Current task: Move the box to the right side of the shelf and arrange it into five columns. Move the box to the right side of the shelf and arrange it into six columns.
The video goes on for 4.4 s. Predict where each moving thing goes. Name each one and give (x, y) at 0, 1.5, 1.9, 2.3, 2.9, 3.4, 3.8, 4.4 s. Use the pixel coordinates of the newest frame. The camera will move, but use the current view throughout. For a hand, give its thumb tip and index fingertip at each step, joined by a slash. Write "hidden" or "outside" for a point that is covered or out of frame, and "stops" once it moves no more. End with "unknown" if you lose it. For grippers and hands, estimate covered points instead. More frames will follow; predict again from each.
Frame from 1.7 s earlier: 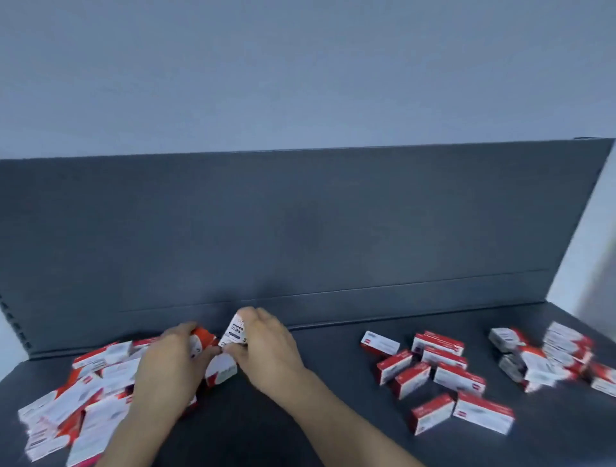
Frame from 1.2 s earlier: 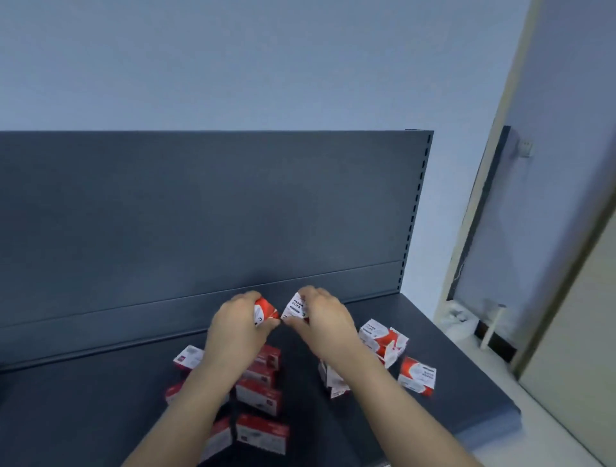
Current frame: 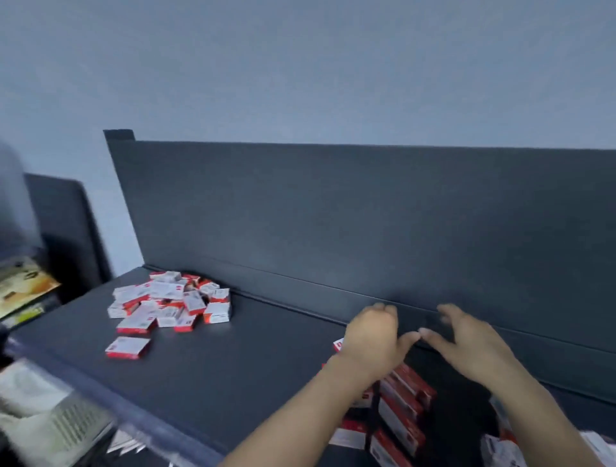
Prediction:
red and white staple box: hidden (153, 287) (203, 262) (327, 312) (359, 376) hidden hidden hidden
red and white staple box: hidden (158, 287) (209, 264) (361, 325) (391, 377) hidden hidden hidden
red and white staple box: (128, 348) (128, 348) (128, 348) (128, 348) (128, 348) (128, 348) (141, 344) (147, 345)
red and white staple box: hidden hidden hidden (193, 305) (193, 305) (193, 305) (193, 305) (181, 298)
left hand: (415, 328)/(388, 313) (155, 294)/(156, 284) (205, 272)/(203, 258) (332, 321)/(328, 307) (355, 380)/(349, 374) (249, 319)/(243, 291) (152, 342)/(165, 315) (143, 348)/(153, 339)
right hand: (416, 325)/(435, 301) (174, 295)/(176, 274) (217, 277)/(228, 263) (369, 342)/(380, 331) (380, 381)/(397, 367) (263, 320)/(284, 292) (175, 305)/(195, 291) (189, 305)/(201, 289)

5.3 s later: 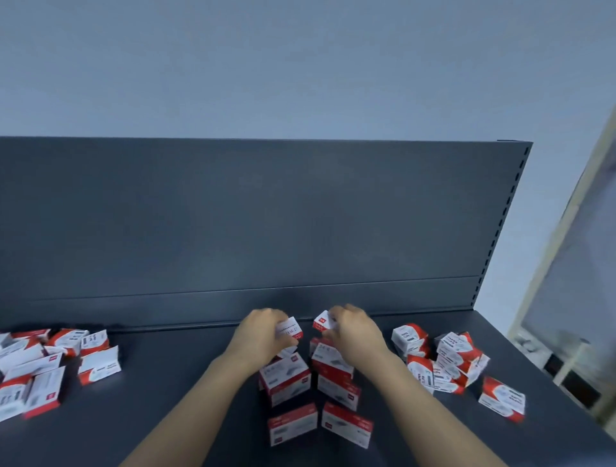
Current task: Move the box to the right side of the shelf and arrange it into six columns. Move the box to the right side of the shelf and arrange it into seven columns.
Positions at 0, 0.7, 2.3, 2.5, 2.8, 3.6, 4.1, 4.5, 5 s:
red and white staple box: (289, 329) (285, 360) stops
red and white staple box: (324, 322) hidden (337, 351) stops
orange and white paper clip box: outside outside hidden (21, 336) (215, 312) (422, 341) (416, 339) stops
orange and white paper clip box: (0, 400) (0, 400) outside (61, 350) (270, 326) (511, 360) (504, 367) stops
left hand: (297, 338)/(283, 341) (261, 334)/(241, 327) unknown
right hand: (324, 326)/(333, 318) (279, 319)/(293, 294) outside/(13, 365) (67, 365)/(91, 333) (263, 335)/(281, 303) (489, 370)/(493, 352) (442, 312)/(448, 289) (263, 309)/(275, 274) (67, 385)/(82, 354)

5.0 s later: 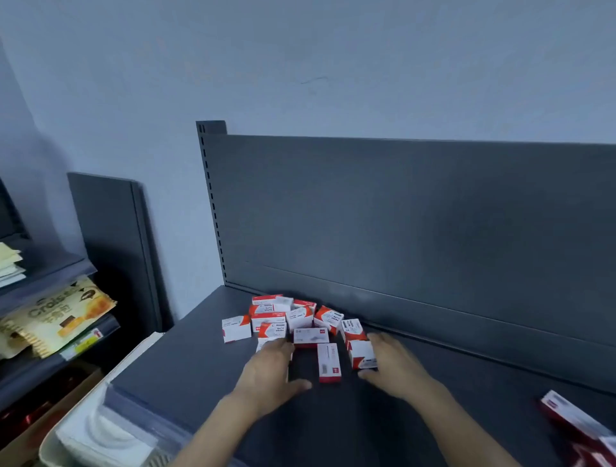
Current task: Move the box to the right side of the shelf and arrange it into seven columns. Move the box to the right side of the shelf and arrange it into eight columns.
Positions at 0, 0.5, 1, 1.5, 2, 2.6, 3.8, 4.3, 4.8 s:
red and white staple box: (276, 378) (281, 381) (366, 334) outside (614, 393) (591, 418) stops
orange and white paper clip box: (362, 354) (360, 362) (431, 349) outside outside hidden hidden hidden outside
red and white staple box: (275, 353) (275, 353) (275, 353) (275, 353) (275, 353) (275, 353) (285, 353) (288, 357) (370, 369)
red and white staple box: (329, 362) (329, 362) (329, 362) (329, 362) (329, 362) (329, 362) (326, 354) (328, 367) (436, 386)
left hand: (315, 378)/(300, 343) (292, 389)/(288, 364) (373, 351)/(367, 330) outside outside/(598, 388) outside/(598, 318) (295, 363)/(290, 338) (303, 364)/(298, 329) (377, 388)/(372, 361)
right hand: (359, 370)/(361, 342) (352, 372)/(361, 338) (423, 355)/(440, 339) outside outside outside (307, 358)/(336, 341) (325, 374)/(342, 356) (431, 393)/(447, 379)

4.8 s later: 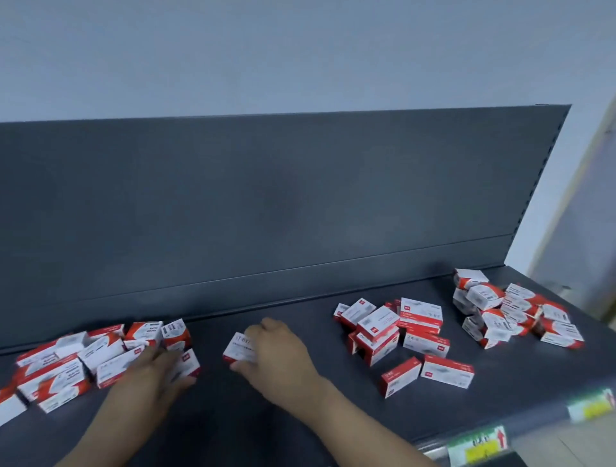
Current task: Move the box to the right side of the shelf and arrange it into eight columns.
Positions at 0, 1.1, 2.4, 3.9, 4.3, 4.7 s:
red and white staple box: (186, 365) (431, 401) hidden hidden (407, 404) (407, 404)
red and white staple box: (240, 349) (450, 394) hidden (453, 393) stops
orange and white paper clip box: (143, 333) (143, 333) hidden (541, 346) (537, 370) hidden
orange and white paper clip box: (176, 333) (176, 333) (163, 331) (558, 341) (554, 349) hidden
left hand: (193, 380)/(185, 357) (457, 451)/(424, 430) (143, 331)/(151, 312) (566, 348)/(545, 318) (545, 368)/(526, 341) (464, 314)/(435, 297)
right hand: (236, 357)/(251, 337) (443, 451)/(434, 409) (155, 338)/(169, 318) (553, 344)/(540, 318) (548, 349)/(532, 322) (476, 331)/(469, 287)

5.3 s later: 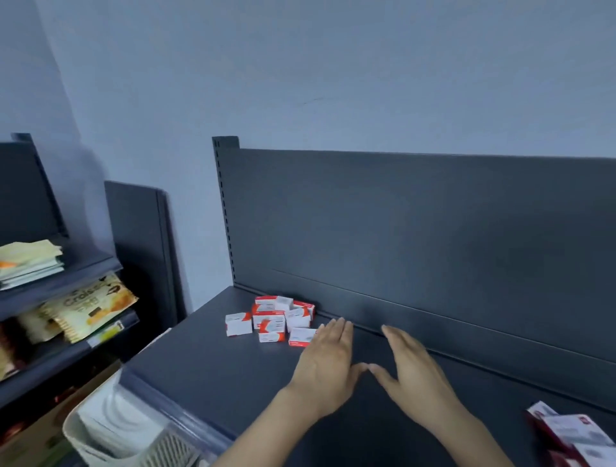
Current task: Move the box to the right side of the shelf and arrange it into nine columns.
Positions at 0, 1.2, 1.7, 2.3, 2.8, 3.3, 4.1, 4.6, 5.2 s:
orange and white paper clip box: (239, 324) (260, 308) outside outside hidden hidden hidden hidden outside
orange and white paper clip box: (271, 330) (284, 331) outside outside hidden hidden hidden hidden outside
red and white staple box: (302, 337) (302, 337) (302, 337) (302, 337) (302, 337) (302, 337) (304, 339) (318, 343) outside
red and white staple box: hidden hidden hidden hidden hidden hidden (278, 318) (286, 315) outside
left hand: (373, 355)/(352, 311) (271, 321)/(266, 309) outside outside outside (456, 409)/(430, 389) (275, 356)/(275, 331) (285, 318)/(289, 310) outside
right hand: (367, 355)/(382, 313) (284, 342)/(297, 320) outside outside outside (477, 450)/(480, 399) (294, 337)/(309, 323) (315, 345)/(327, 334) outside

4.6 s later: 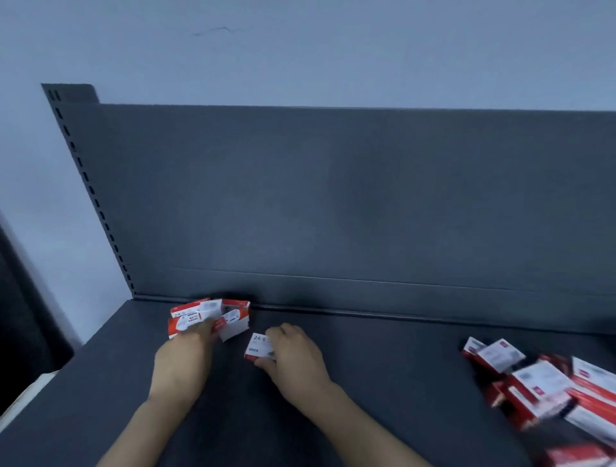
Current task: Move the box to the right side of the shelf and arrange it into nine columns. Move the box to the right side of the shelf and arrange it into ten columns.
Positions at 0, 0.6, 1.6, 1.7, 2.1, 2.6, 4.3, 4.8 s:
red and white staple box: (260, 348) (580, 387) hidden hidden hidden hidden (610, 437) (610, 437)
red and white staple box: (214, 328) (552, 352) hidden hidden hidden hidden (555, 449) (555, 449)
orange and white paper clip box: (233, 324) (233, 324) (233, 324) (233, 324) (233, 324) (224, 325) outside outside
orange and white paper clip box: (210, 309) (210, 309) (210, 309) (210, 309) (210, 309) (209, 311) outside outside
left hand: (212, 330)/(216, 317) (571, 360)/(558, 347) (599, 457)/(559, 433) (549, 429)/(509, 406) (285, 343)/(265, 297) (203, 320)/(207, 279) outside outside
right hand: (257, 353)/(269, 334) (592, 396)/(582, 361) (570, 438)/(555, 421) (540, 430)/(531, 410) (296, 345)/(299, 296) (225, 326)/(220, 302) outside outside

